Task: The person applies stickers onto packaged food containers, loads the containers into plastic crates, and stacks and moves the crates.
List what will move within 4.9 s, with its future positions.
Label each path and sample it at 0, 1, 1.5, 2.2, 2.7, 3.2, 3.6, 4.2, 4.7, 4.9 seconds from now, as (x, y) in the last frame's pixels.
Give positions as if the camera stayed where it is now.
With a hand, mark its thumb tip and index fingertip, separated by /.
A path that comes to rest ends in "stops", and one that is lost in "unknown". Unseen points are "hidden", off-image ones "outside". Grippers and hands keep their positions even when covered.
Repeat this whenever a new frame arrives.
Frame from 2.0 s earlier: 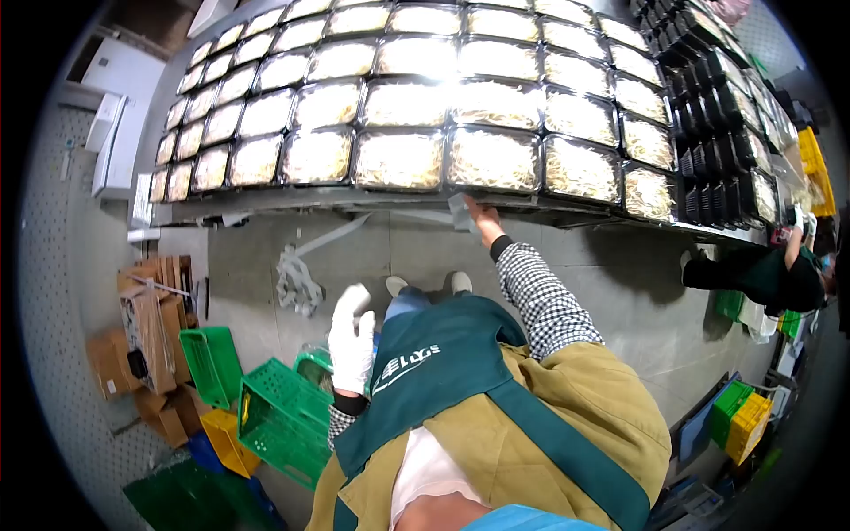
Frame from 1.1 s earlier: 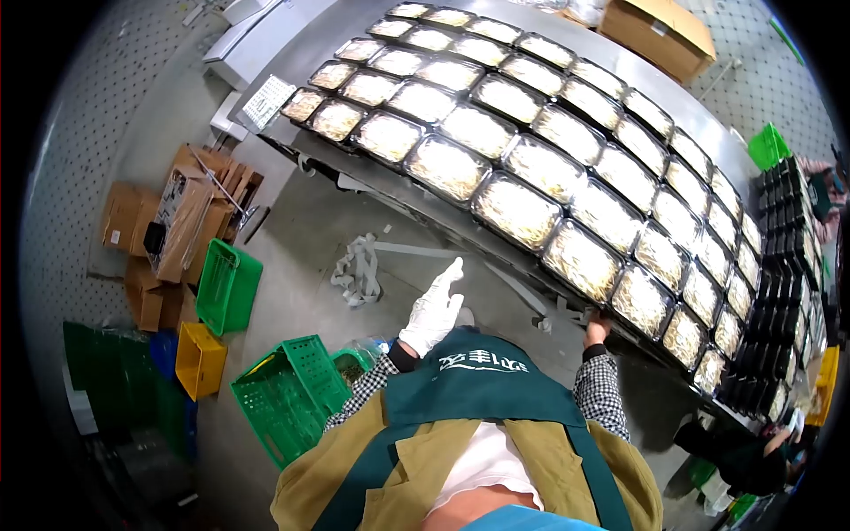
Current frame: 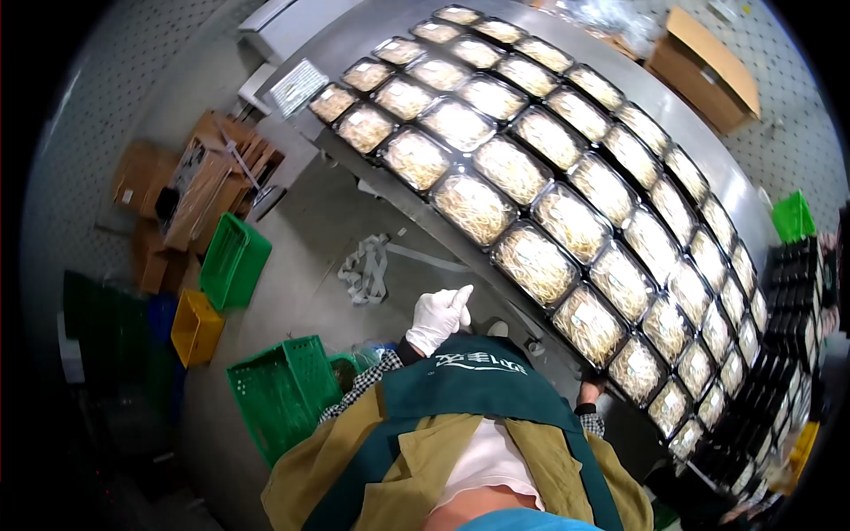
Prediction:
green and white sticker sheet: (297, 86) (297, 86) (290, 81) (286, 80) (283, 74) (307, 88) (318, 111) (341, 133) (363, 174) (378, 170)
left hand: (471, 289)/(464, 317) (300, 95)/(301, 98) (304, 92)/(301, 93) (304, 82)/(303, 83) (281, 110)/(293, 96) (293, 79)/(302, 58) (309, 100)/(316, 91) (346, 125)/(349, 133) (360, 156)/(368, 160) (362, 147)/(370, 150)
right hand: (588, 365)/(596, 366) (397, 190)/(400, 191) (364, 163)/(367, 164) (359, 163)/(360, 164) (359, 45)/(353, 59) (356, 82)/(352, 91) (385, 124)/(385, 128) (350, 126)/(347, 109) (364, 154)/(362, 145) (424, 167)/(429, 160)

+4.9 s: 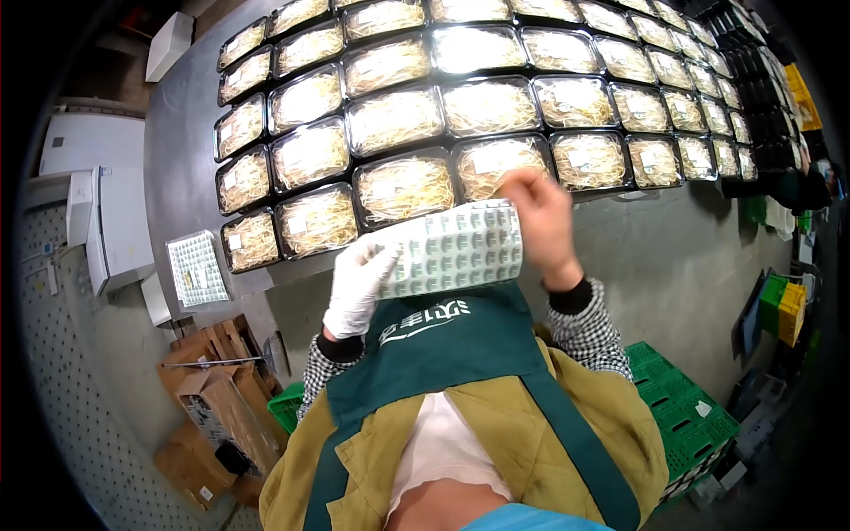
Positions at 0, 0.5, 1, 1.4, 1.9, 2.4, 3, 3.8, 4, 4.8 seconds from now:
green and white sticker sheet: (449, 248) (397, 258) (374, 256) (272, 265) (222, 282) (201, 308) (210, 299) (238, 229) (237, 232) (210, 262)
left hand: (396, 247)/(400, 239) (337, 262)/(345, 251) (303, 278)/(301, 258) (231, 275)/(210, 256) (231, 279)/(229, 264) (243, 287)/(238, 278) (245, 274)/(248, 271) (231, 245)/(236, 239) (231, 241)/(232, 233) (236, 259)/(235, 257)
right hand: (501, 194)/(497, 182) (510, 162)/(517, 138) (494, 108)/(506, 89) (389, 202)/(396, 200) (306, 230)/(304, 225) (258, 287)/(243, 256) (259, 261)/(247, 261) (374, 127)/(381, 129) (318, 166)/(318, 170) (277, 205)/(282, 198)

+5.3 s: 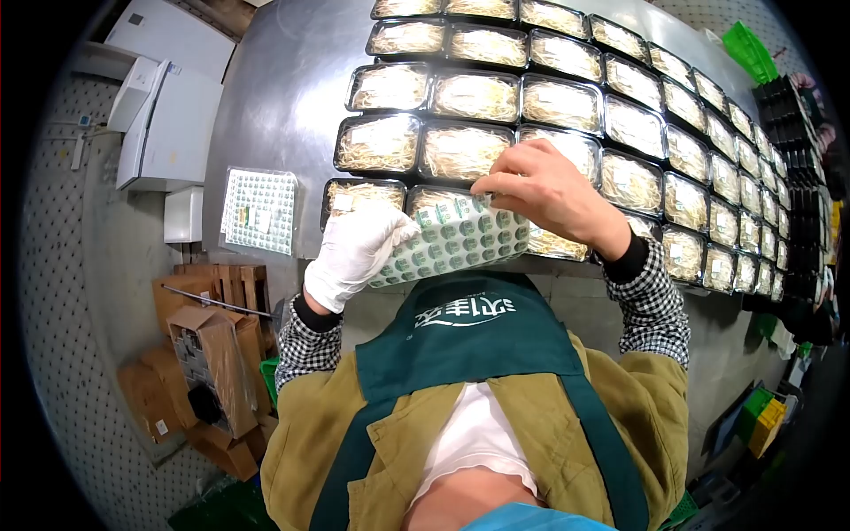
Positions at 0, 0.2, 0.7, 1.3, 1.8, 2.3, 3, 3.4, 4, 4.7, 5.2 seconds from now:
green and white sticker sheet: (454, 239) (450, 241) (437, 221) (453, 175) (452, 155) (383, 215) (289, 256) (294, 249) (290, 213) (311, 214) (306, 218)
left hand: (409, 232)/(406, 227) (407, 230)/(400, 228) (381, 226)/(378, 224) (393, 186)/(391, 183) (403, 156)/(395, 158) (361, 198)/(360, 188) (261, 248)/(266, 245) (263, 260)/(267, 249) (260, 219)/(266, 212) (270, 224)/(275, 221) (273, 220)/(279, 222)
right hand: (500, 206)/(481, 190) (514, 181)/(509, 173) (567, 101)/(575, 78) (562, 34)/(570, 33) (513, 16)/(514, 15) (389, 177)/(371, 163) (448, 227)/(457, 206) (453, 159)/(469, 141) (445, 100)/(456, 101) (351, 163)/(362, 162) (332, 172)/(319, 171)

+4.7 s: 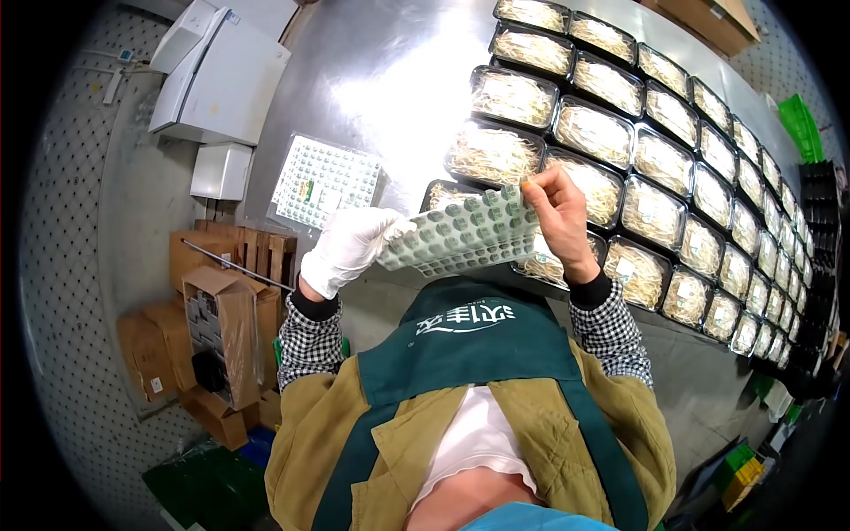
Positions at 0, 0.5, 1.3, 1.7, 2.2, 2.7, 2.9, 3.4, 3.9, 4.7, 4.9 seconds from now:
green and white sticker sheet: (462, 232) (455, 243) (445, 259) (449, 270) (453, 260) (439, 222) (423, 212) (398, 238) (405, 239) (352, 250) (353, 252)
left hand: (405, 230)/(408, 227) (408, 226)/(409, 228) (406, 214)/(403, 219) (407, 216)/(398, 231) (406, 212)/(403, 214) (378, 185)/(380, 168) (343, 195)/(345, 188) (320, 210)/(323, 202) (315, 203)/(321, 199) (277, 239)/(279, 238) (273, 239)/(279, 235)
right hand: (522, 190)/(530, 190) (505, 196)/(494, 190) (615, 75)/(617, 51) (599, 35)/(611, 25) (526, 11)/(534, 9) (443, 157)/(444, 150) (435, 172)/(440, 173) (387, 198)/(365, 164) (458, 97)/(456, 76) (523, 48)/(536, 33) (532, 66)/(541, 65)

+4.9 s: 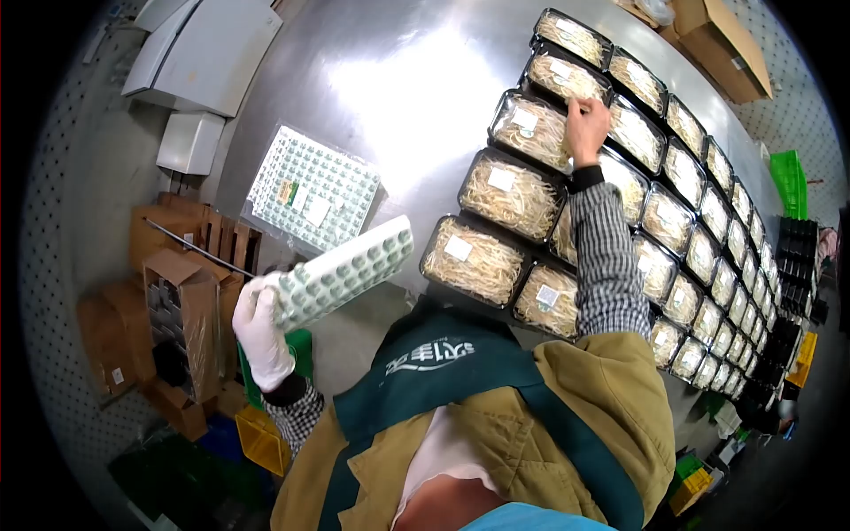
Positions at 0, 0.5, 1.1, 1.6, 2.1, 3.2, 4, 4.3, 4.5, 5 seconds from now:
green and white sticker sheet: (341, 275) (386, 233) (360, 245) (327, 186) (309, 184) stops
pair of black wrapped food trays: (491, 228) (491, 228) (491, 228) (491, 228) (496, 240) (442, 508) (496, 503) (500, 498) (499, 505) (497, 505)
pair of black wrapped food trays: (550, 106) (550, 106) (550, 106) (550, 106) (550, 106) (498, 226) (473, 485) (475, 495) stops
left hand: (267, 287)/(272, 279) (305, 266)/(308, 249) (279, 245)/(287, 240) (319, 187)/(303, 162) (457, 203)/(445, 198) (444, 530)/(441, 530) (505, 511)/(509, 510) (504, 492)/(502, 484) (494, 500)/(496, 494) (495, 365)/(475, 354)
right hand: (570, 104)/(579, 104) (516, 200)/(527, 200) (472, 272)/(475, 268) (472, 274)/(483, 274) (613, 145)/(611, 143) (528, 150)/(549, 135) (458, 494)/(455, 491) (479, 495)/(475, 495) (482, 493)/(476, 492) (660, 191)/(660, 187)

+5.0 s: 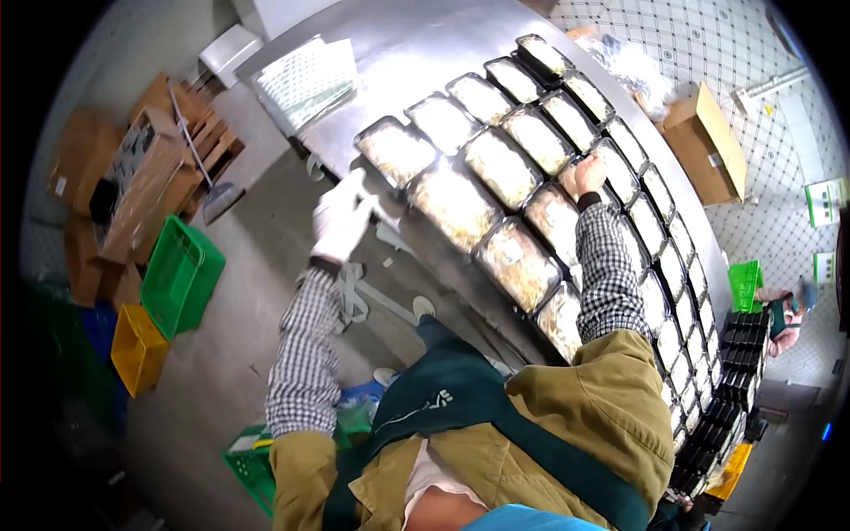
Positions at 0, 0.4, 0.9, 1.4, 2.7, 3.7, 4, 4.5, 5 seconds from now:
pair of black wrapped food trays: (478, 187) (476, 191) (313, 349) outside (355, 509) hidden hidden (356, 505) (356, 505)
pair of black wrapped food trays: (552, 130) (548, 127) (507, 112) (287, 467) (282, 457) stops
pair of black wrapped food trays: (539, 243) (539, 243) hidden hidden hidden (543, 250) (526, 249) (381, 434) outside
pair of black wrapped food trays: (604, 182) (604, 182) hidden hidden hidden (600, 180) (597, 180) (593, 174) (580, 180)
left hand: (368, 204)/(355, 180) (460, 148)/(449, 148) (278, 369)/(272, 371) outside (371, 530)/(357, 530) (532, 216)/(520, 203) (508, 213)/(498, 204) (350, 459)/(345, 462) outside
right hand: (584, 162)/(586, 162) (575, 137)/(578, 151) (521, 100)/(533, 92) (262, 470)/(265, 463) (331, 494)/(321, 491) (619, 191)/(621, 197) (619, 197)/(622, 198) (604, 157)/(605, 155) (607, 149)/(605, 144)

